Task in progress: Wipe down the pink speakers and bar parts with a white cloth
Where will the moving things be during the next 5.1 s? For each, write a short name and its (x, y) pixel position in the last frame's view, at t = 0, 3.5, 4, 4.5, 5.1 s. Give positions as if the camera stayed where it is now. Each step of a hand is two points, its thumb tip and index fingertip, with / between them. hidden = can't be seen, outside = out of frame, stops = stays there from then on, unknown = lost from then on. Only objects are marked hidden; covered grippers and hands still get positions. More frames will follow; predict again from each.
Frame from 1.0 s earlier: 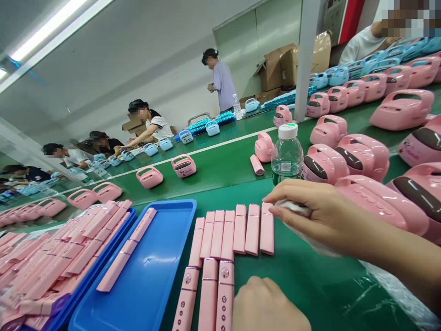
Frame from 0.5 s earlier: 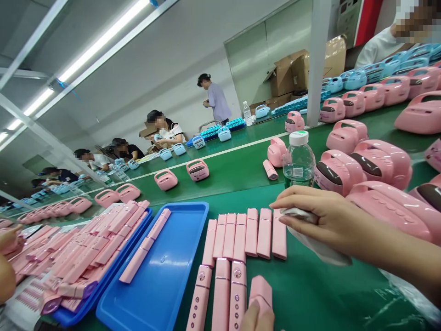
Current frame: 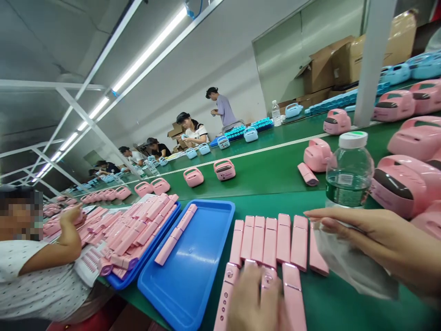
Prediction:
white cloth: (353, 262) hidden (382, 213) (404, 225) (396, 228)
pink bar part: (294, 298) (294, 298) (323, 277) (361, 251) hidden

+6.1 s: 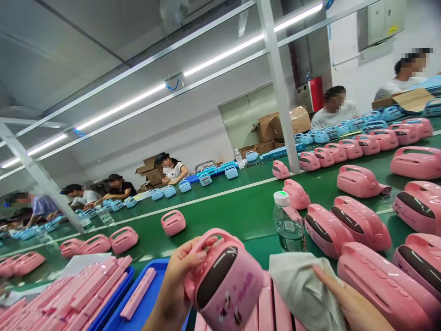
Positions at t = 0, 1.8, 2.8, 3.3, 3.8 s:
white cloth: (305, 289) hidden outside outside outside
pink speaker with handle and cartoon print: (225, 281) outside (249, 316) (236, 315) outside
left hand: (206, 251)/(214, 242) outside/(237, 322) (205, 293)/(214, 283) unknown
right hand: (312, 263)/(294, 264) (257, 304)/(232, 310) outside outside (274, 315)/(251, 290)

